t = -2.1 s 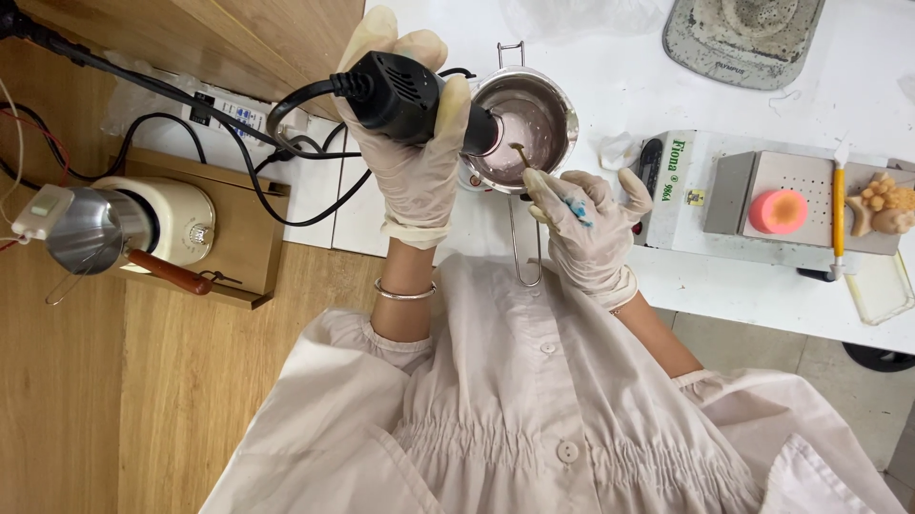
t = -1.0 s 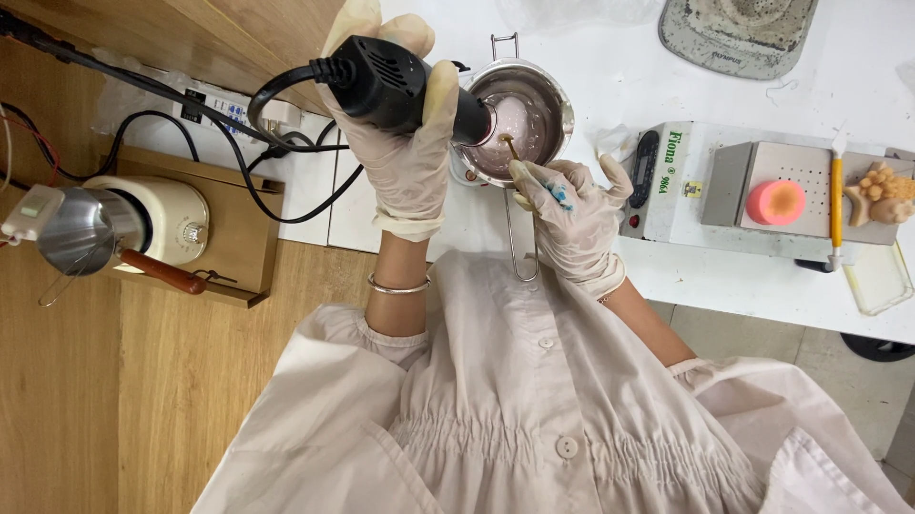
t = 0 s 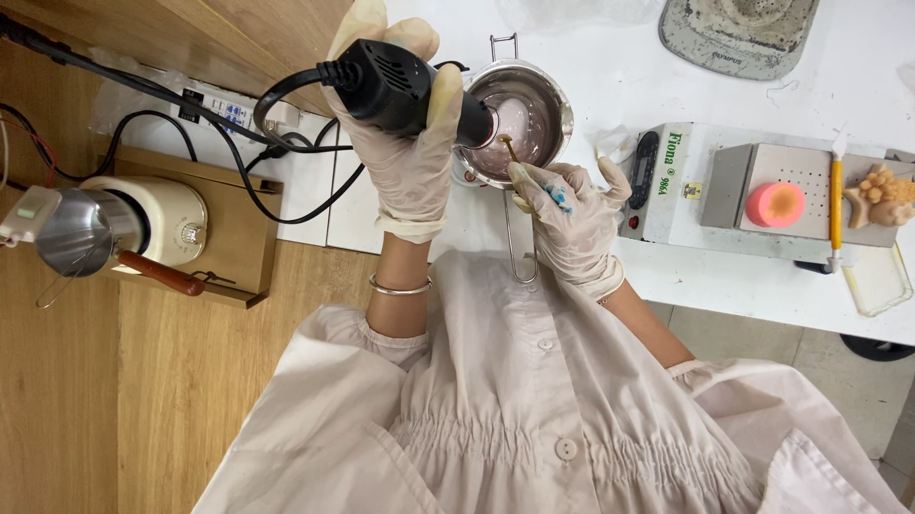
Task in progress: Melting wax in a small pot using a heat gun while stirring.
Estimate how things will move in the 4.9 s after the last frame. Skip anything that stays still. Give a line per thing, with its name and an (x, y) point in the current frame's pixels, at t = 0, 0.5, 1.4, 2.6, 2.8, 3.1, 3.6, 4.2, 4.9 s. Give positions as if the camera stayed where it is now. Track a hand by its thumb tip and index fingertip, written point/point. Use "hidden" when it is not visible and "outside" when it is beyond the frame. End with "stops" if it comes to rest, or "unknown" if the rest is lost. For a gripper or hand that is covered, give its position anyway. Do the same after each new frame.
small gold stirring spoon: (516, 157) (516, 157) (517, 162) (567, 133) (559, 128) (565, 121) (557, 132) (558, 135) (521, 161)
pale pink wax lump: (508, 121) (508, 121) (508, 132) (509, 132) (508, 133) (503, 140) (506, 139) (504, 134) (509, 131)
right hand: (518, 195)/(511, 164) (519, 195)/(511, 164) (525, 190)/(517, 164) (590, 131)/(590, 116) (593, 118)/(574, 121) (621, 104)/(594, 112) (589, 115)/(572, 121) (607, 122)/(583, 126) (536, 176)/(536, 151)

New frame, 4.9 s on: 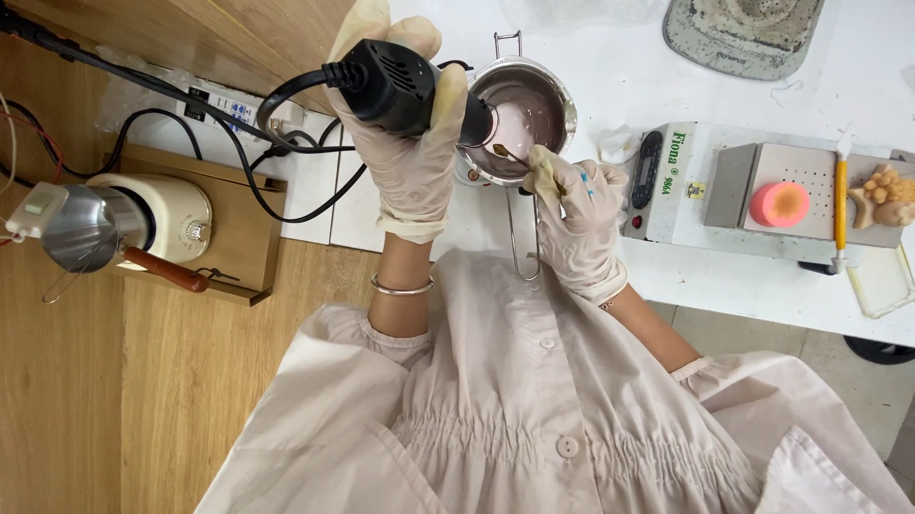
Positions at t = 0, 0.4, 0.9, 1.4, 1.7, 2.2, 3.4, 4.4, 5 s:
small gold stirring spoon: (523, 161) (547, 146) (525, 137) (521, 133) (520, 133) (527, 134) (525, 141) (531, 133) (519, 133)
left hand: (465, 81)/(372, 41) (470, 81)/(383, 43) (463, 82)/(377, 46) (458, 82)/(370, 43) (458, 79)/(368, 41) (454, 82)/(364, 44) (454, 81)/(365, 37) (447, 74)/(356, 33) (450, 80)/(356, 35)
right hand: (538, 176)/(538, 151) (570, 150)/(567, 130) (545, 163)/(538, 129) (535, 158)/(530, 122) (534, 155)/(524, 123) (543, 136)/(536, 131) (548, 152)/(551, 152) (555, 145)/(564, 155) (546, 165)/(554, 161)

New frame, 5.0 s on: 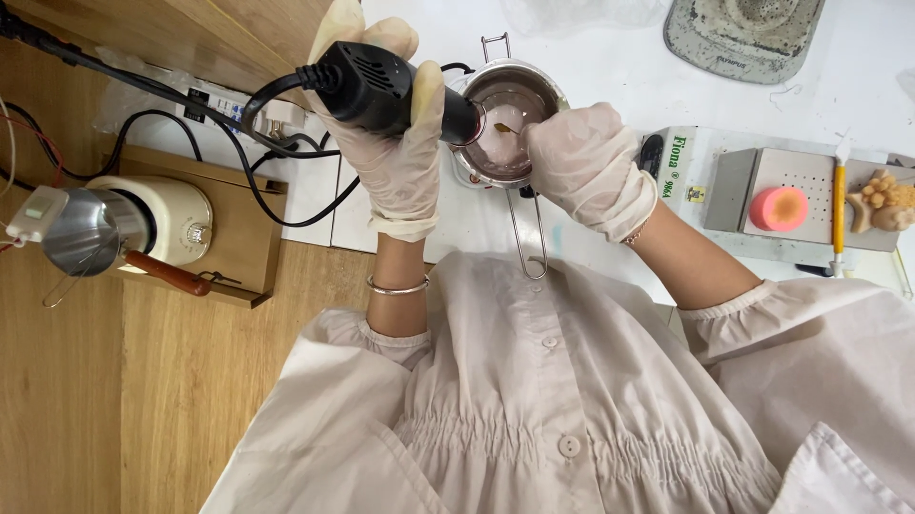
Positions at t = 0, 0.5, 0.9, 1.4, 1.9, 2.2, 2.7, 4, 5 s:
black heat gun: (386, 94) (385, 98) (393, 99) (396, 95) (411, 89) (417, 87) (431, 88) (397, 74) (414, 60)
small gold stirring spoon: (516, 131) (510, 125) (528, 130) (522, 138) (520, 141) (522, 141) (524, 137) (530, 143) (519, 160)
pale pink wax lump: (499, 136) (497, 137) (490, 142) (482, 148) (482, 151) (487, 152) (490, 148) (512, 113) (478, 143)
left hand: (443, 80)/(348, 37) (442, 81)/(349, 40) (445, 82)/(356, 43) (449, 79)/(362, 36) (459, 76)/(381, 37) (469, 76)/(390, 33) (486, 83)/(410, 35) (447, 56)/(357, 21) (463, 44)/(387, 13)
right hand: (544, 163)/(551, 159) (521, 139)/(543, 133) (555, 136)/(562, 137) (549, 144)/(557, 151) (546, 147)/(554, 150) (546, 146)/(556, 153) (545, 142)/(552, 146) (555, 149)/(568, 160) (540, 164)/(553, 179)

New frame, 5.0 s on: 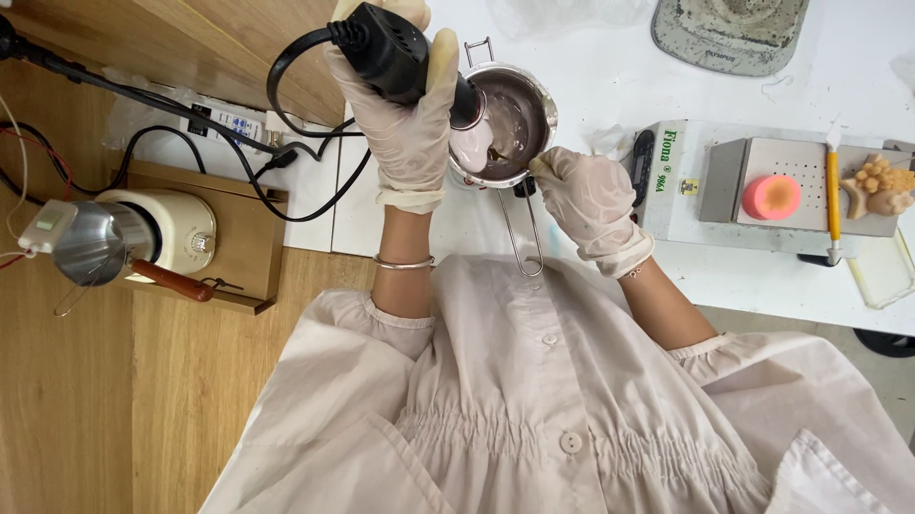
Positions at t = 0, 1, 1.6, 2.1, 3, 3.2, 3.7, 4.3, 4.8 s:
black heat gun: (405, 64) (431, 57) (436, 85) (433, 92) (428, 96) (425, 95) (401, 96) (372, 108) (414, 79)
small gold stirring spoon: (513, 161) (540, 154) (546, 146) (546, 143) (544, 144) (544, 145) (522, 142) (498, 155) (504, 165)
pale pink wax lump: (472, 146) (516, 115) (523, 117) (523, 114) (522, 115) (522, 114) (487, 113) (465, 152) (472, 163)
left hand: (453, 47)/(377, 19) (482, 48)/(426, 26) (480, 76)/(404, 42) (478, 82)/(401, 49) (475, 92)/(386, 46) (475, 91)/(386, 52) (445, 85)/(350, 48) (412, 93)/(319, 58) (470, 72)/(393, 26)
right hand: (534, 164)/(547, 179) (545, 167)/(547, 167) (548, 167)/(552, 158) (549, 165)/(554, 164) (550, 163)/(553, 161) (552, 163)/(552, 157) (540, 165)/(545, 163) (525, 188)/(521, 168) (522, 169)/(535, 183)

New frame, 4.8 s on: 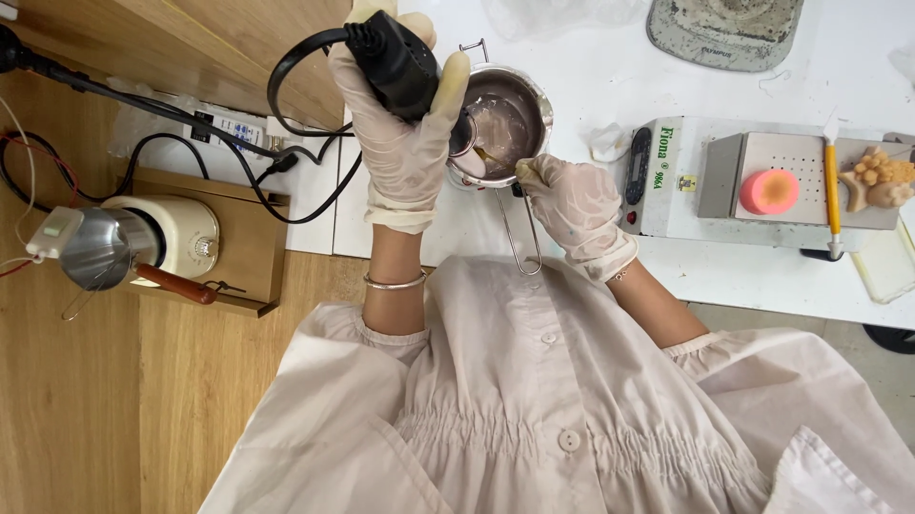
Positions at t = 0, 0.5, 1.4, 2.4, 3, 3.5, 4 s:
black heat gun: (406, 77) (434, 55) (449, 38) (438, 37) (420, 38) stops
pale pink wax lump: (469, 161) (472, 162) (470, 162) (464, 159) (461, 157) (467, 159) (483, 141)
left hand: (462, 69)/(384, 25) (500, 57)/(433, 28) (498, 73)/outside (496, 68)/outside (475, 66)/outside (481, 51)/outside (484, 42)/outside
right hand: (519, 166)/(533, 180) (521, 167)/(532, 189) (515, 173)/(530, 186) (513, 168)/(521, 188) (518, 166)/(522, 183) (518, 161)/(528, 180) (529, 203)/(521, 168)

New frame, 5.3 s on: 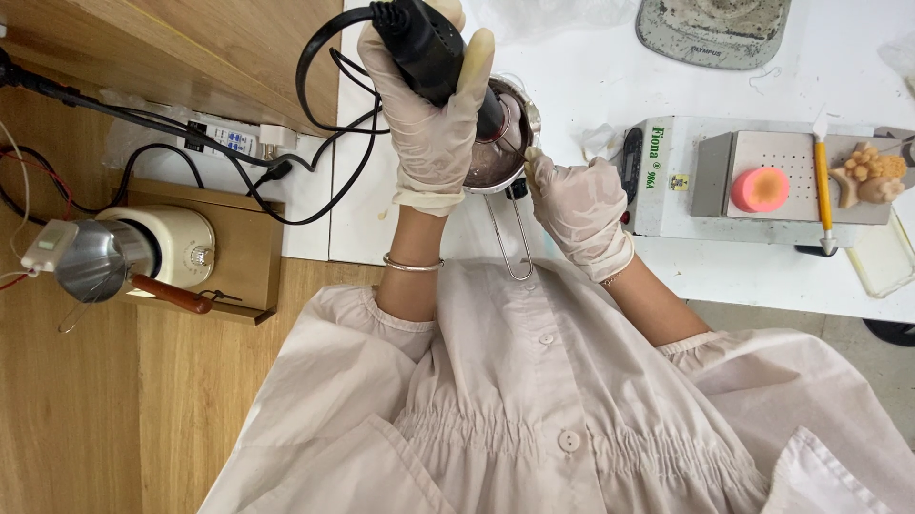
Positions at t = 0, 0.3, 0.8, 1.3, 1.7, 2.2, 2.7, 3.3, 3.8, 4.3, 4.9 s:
black heat gun: (433, 63) (415, 67) (414, 73) (414, 75) (412, 75) (404, 74) (393, 76) (365, 96) (372, 94) stops
small gold stirring spoon: (528, 141) (528, 139) (529, 139) (529, 139) (528, 138) (527, 140) (526, 140) (497, 158) (490, 168) stops
pale pink wax lump: (510, 127) (510, 125) (510, 125) (510, 123) (508, 123) (507, 122) (465, 127) (459, 164) (456, 173) stops
left hand: (491, 58)/(427, 31) (462, 54)/(386, 32) (457, 63)/(377, 38) (460, 66)/(384, 40) (458, 59)/(392, 44) (448, 62)/(372, 36) (433, 63)/(355, 39) (407, 78)/(322, 51) (421, 85)/(349, 50) (419, 84)/(342, 45) (422, 84)/(342, 44)
right hand: (536, 173)/(542, 173) (535, 168)/(538, 163) (535, 164)/(540, 159) (539, 163)/(541, 161) (539, 161)/(539, 157) (537, 156)/(541, 154) (538, 159)/(538, 152) (515, 162)/(531, 192) (513, 168)/(525, 183) stops

